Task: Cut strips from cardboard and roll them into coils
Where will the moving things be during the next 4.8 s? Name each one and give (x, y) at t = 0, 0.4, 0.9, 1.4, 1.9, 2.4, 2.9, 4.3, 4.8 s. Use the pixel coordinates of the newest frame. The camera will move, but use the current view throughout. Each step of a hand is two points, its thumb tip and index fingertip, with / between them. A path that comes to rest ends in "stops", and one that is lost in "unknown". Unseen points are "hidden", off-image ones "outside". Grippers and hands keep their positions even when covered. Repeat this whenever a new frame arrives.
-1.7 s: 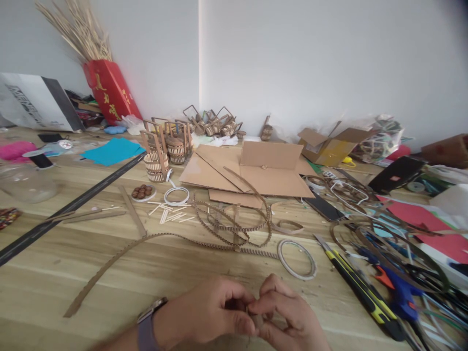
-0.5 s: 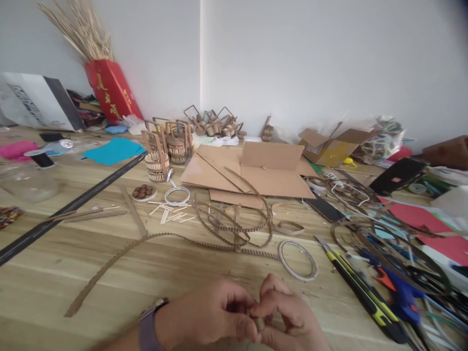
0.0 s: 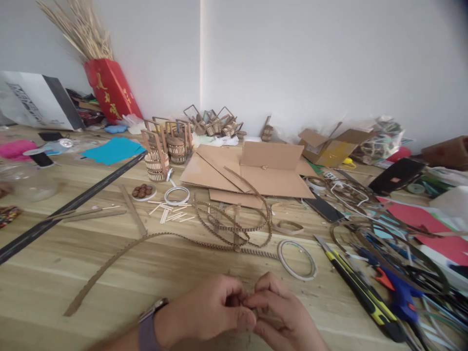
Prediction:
partly coiled corrugated cardboard strip: (252, 312) (255, 318) (257, 316) (249, 302) (262, 282) (255, 283) (256, 283) (258, 296) (258, 306)
left hand: (266, 327)/(242, 322) (266, 333)/(251, 331) (264, 325)/(255, 338) (265, 320)/(244, 316) (249, 274)/(254, 278) (259, 296)/(252, 289) (256, 287)/(250, 295) (257, 288)/(258, 308) (262, 308)/(261, 323)
right hand: (246, 319)/(242, 313) (247, 328)/(244, 317) (250, 332)/(248, 313) (249, 315)/(242, 312) (268, 288)/(265, 288) (259, 287)/(256, 293) (255, 284)/(252, 288) (255, 304)/(245, 288) (253, 310)/(243, 292)

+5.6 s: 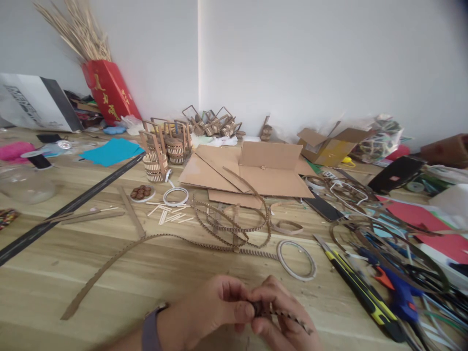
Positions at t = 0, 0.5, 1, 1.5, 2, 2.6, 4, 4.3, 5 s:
partly coiled corrugated cardboard strip: (260, 309) (260, 310) (257, 308) (256, 309) (257, 306) (246, 305) (229, 312) (234, 311) (254, 314)
left hand: (261, 315)/(254, 319) (259, 308)/(256, 332) (256, 308)/(260, 327) (261, 320)/(249, 330) (261, 313)/(252, 322) (247, 278)/(240, 294) (241, 266)/(237, 286) (243, 268)/(236, 286) (251, 349)/(236, 344)
right hand: (251, 327)/(244, 303) (249, 324)/(246, 303) (259, 314)/(247, 295) (255, 330)/(241, 305) (253, 319)/(250, 313) (254, 327)/(255, 327) unknown

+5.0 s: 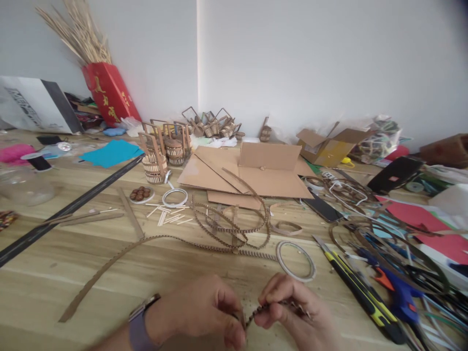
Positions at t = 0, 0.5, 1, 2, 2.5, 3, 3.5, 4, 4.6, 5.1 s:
partly coiled corrugated cardboard strip: (252, 316) (249, 321) (249, 320) (244, 337) (252, 324) (253, 314) (250, 314) (249, 323) (247, 311) (246, 322)
left hand: outside/(234, 347) outside/(220, 347) outside outside (255, 347)/(252, 335) (255, 318)/(250, 324) (256, 322)/(252, 328) (255, 338)/(252, 337) (257, 328)/(250, 338) outside/(251, 347)
right hand: (268, 303)/(271, 310) (246, 331)/(250, 324) outside/(236, 310) outside (247, 340)/(260, 347) (249, 327)/(255, 337) (248, 326)/(253, 335) (246, 339)/(255, 341) unknown

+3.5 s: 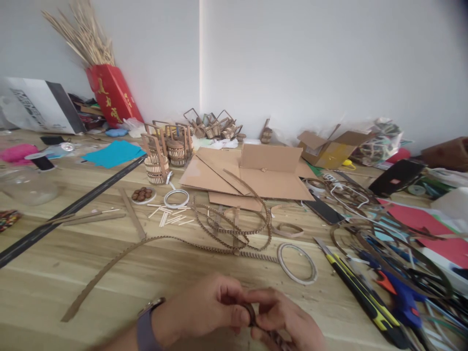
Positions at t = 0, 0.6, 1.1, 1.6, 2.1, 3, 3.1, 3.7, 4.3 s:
partly coiled corrugated cardboard strip: (252, 316) (251, 325) (249, 313) (248, 324) (254, 327) (246, 305) (246, 305) (252, 314) (256, 295)
left hand: (258, 323)/(254, 330) (257, 340)/(254, 339) (259, 330)/(251, 340) outside/(252, 350) unknown
right hand: (249, 328)/(255, 337) (248, 341)/(257, 343) unknown

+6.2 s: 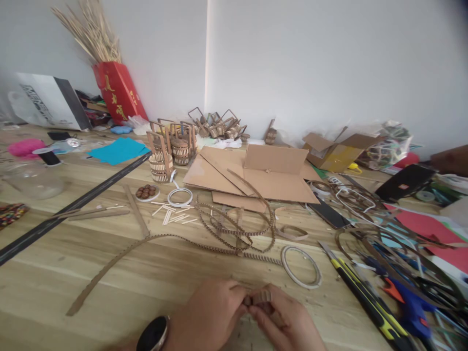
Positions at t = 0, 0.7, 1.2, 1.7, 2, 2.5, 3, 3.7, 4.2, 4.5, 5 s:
left hand: (241, 304)/(253, 306) (244, 300)/(250, 307) (242, 305)/(253, 303) (243, 300)/(246, 311) (242, 302)/(251, 302) (243, 303)/(255, 301) (249, 303)/(248, 315) (245, 307)/(253, 311) (245, 309)/(255, 309) (252, 305)/(257, 311) (247, 301)/(246, 309)
right hand: (252, 305)/(250, 311) (255, 301)/(255, 314) (256, 299)/(257, 312) (257, 299)/(260, 318) (254, 301)/(254, 311) (256, 304)/(256, 309) (258, 300)/(261, 315) (256, 302)/(255, 309) (252, 307)/(251, 310) (261, 302)/(262, 313) (256, 301)/(257, 310)

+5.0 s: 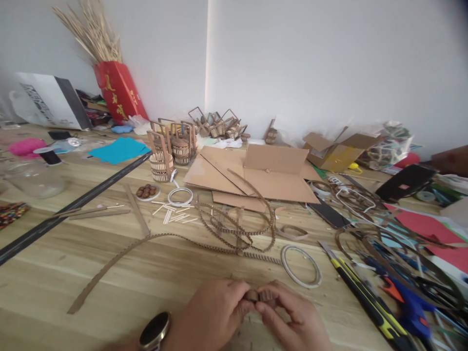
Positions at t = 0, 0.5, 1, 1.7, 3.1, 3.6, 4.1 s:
left hand: (247, 300)/(246, 308) (243, 302)/(247, 307) (243, 302)/(245, 307) (247, 306)/(256, 294) (249, 300)/(247, 320) (244, 300)/(243, 309) (244, 303)/(254, 282)
right hand: (257, 300)/(257, 309) (257, 300)/(255, 308) (257, 300)/(256, 305) (260, 298)/(260, 305) (260, 298)/(264, 312) (259, 300)/(255, 299) (260, 295)/(258, 301)

